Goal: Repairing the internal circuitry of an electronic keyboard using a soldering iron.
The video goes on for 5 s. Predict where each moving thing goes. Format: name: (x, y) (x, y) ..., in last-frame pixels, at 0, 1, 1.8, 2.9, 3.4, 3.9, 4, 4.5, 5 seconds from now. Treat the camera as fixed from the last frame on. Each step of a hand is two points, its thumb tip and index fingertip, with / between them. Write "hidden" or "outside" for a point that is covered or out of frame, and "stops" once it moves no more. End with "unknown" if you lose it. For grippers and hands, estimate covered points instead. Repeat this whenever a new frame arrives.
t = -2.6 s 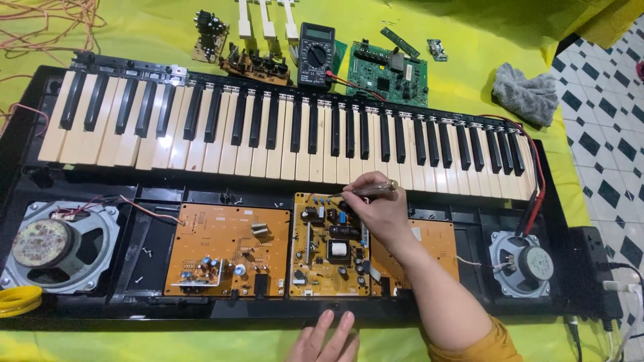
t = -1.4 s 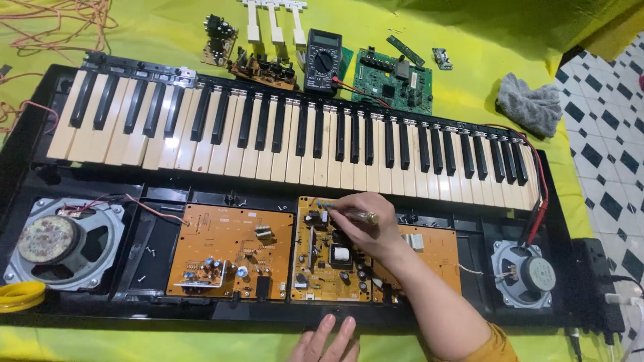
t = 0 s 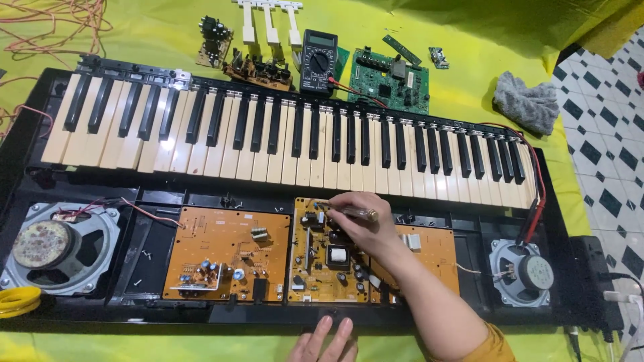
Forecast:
clear-handled tester screwdriver: (351, 211) (354, 203) (349, 222) (343, 232) (347, 225) (344, 230) (344, 230) (348, 228) (348, 227)
left hand: (353, 351)/(358, 347) (351, 347)/(357, 344) (358, 351)/(358, 349) outside/(356, 347) outside/(358, 349) outside/(357, 348) outside/(357, 350) outside/(358, 348) (361, 352)/(359, 348)
right hand: (328, 213)/(331, 204) (329, 210)/(335, 186) (327, 230)/(327, 220) (323, 238)/(323, 232) (327, 235)/(331, 230) (322, 242)/(323, 233) (322, 244)/(322, 232) (328, 241)/(331, 233) (329, 241)/(325, 217)

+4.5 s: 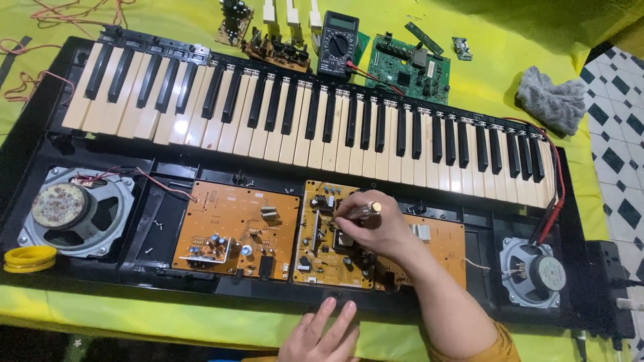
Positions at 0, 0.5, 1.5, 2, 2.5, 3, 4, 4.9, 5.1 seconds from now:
clear-handled tester screwdriver: (357, 212) (357, 211) (349, 222) (350, 224) (348, 229) (352, 238) stops
left hand: (366, 350)/(358, 332) (361, 336)/(359, 332) (360, 334)/(359, 334) (358, 327)/(357, 328) (360, 332)/(360, 333) (358, 329)/(359, 332) (358, 329)/(360, 332) (357, 334)/(359, 330) (359, 336)/(359, 332)
right hand: (336, 223)/(339, 216) (337, 224)/(335, 200) (326, 233)/(334, 225) (324, 232)/(332, 227) (323, 239)/(330, 234) (332, 249)/(327, 240) (333, 249)/(333, 245) (330, 254)/(331, 249) (326, 253)/(328, 246)

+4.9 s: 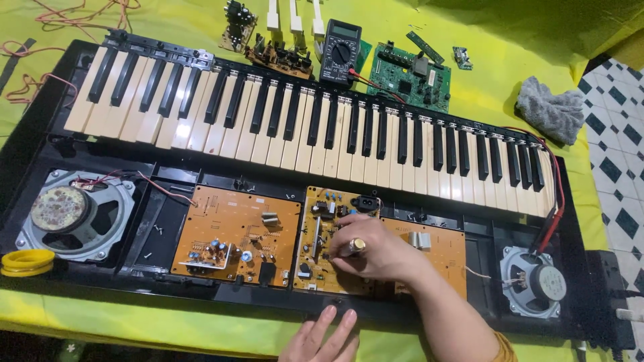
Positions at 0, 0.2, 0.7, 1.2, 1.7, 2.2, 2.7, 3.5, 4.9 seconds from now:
clear-handled tester screwdriver: (347, 249) (348, 246) (346, 246) (339, 231) (345, 231) (340, 248) (338, 258) (335, 256) (346, 260)
right hand: (331, 261)/(331, 257) (326, 261)/(328, 254) (325, 257)/(332, 253) (321, 253)/(334, 242) (325, 247)/(338, 241) (319, 264)/(325, 260) (319, 275)/(321, 264) (315, 280)/(322, 264) (323, 275)/(334, 274)

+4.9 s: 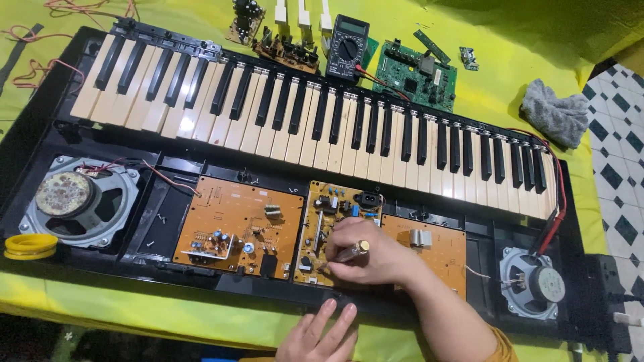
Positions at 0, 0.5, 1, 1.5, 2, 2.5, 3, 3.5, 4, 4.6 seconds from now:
left hand: (360, 333)/(358, 332) (360, 335)/(358, 334) (360, 334)/(359, 335) (361, 336)/(357, 335) (360, 335)/(358, 334) (361, 335)/(357, 335) (360, 335)/(358, 334) (360, 332)/(358, 334) (363, 340)/(358, 334) (366, 349)/(357, 334)
right hand: (324, 268)/(335, 267) (328, 269)/(336, 267) (328, 271)/(339, 270) (329, 269)/(339, 270) (330, 268)/(338, 268) (323, 273)/(333, 273) (329, 272)/(340, 274) (331, 269)/(338, 270) (338, 266)/(346, 265) (335, 273)/(345, 271)

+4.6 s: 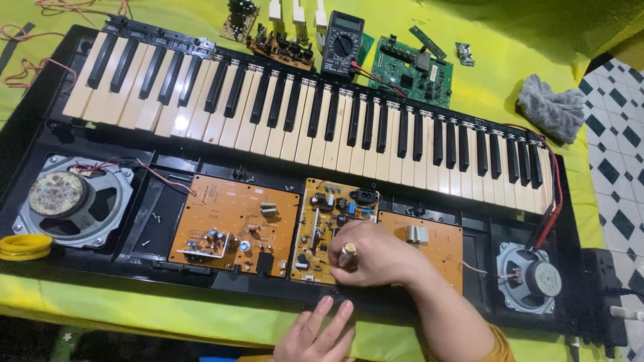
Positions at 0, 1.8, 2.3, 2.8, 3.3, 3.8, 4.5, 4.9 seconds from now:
clear-handled tester screwdriver: (346, 255) (360, 229) (358, 234) (356, 239) (362, 230) (359, 230) (345, 239) (340, 247)
right hand: (331, 270)/(340, 269) (335, 235)/(336, 230) (334, 241)/(336, 239) (335, 246)/(340, 243) (339, 237)/(340, 235) (331, 238)/(335, 236) (324, 251)/(324, 246) (317, 260)/(318, 253)

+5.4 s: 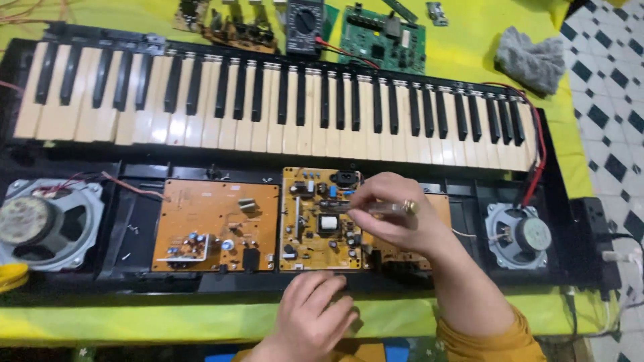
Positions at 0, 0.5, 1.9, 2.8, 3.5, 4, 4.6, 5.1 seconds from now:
clear-handled tester screwdriver: (382, 208) (411, 245) (381, 264) (388, 264) (385, 248) (317, 215) (289, 216) (286, 222)
left hand: (356, 307)/(347, 300) (360, 301)/(356, 293) (360, 301)/(359, 294) (347, 318)/(358, 310) (342, 312)/(350, 314) (338, 310)/(339, 310) (344, 310)/(342, 314) (344, 308)/(343, 310)
right hand: (348, 211)/(351, 211) (380, 241)/(386, 237) (356, 261)/(358, 257) (358, 260)/(361, 261) (349, 251)/(351, 244) (293, 225)/(291, 220) (267, 222)/(270, 215) (265, 228)/(270, 226)

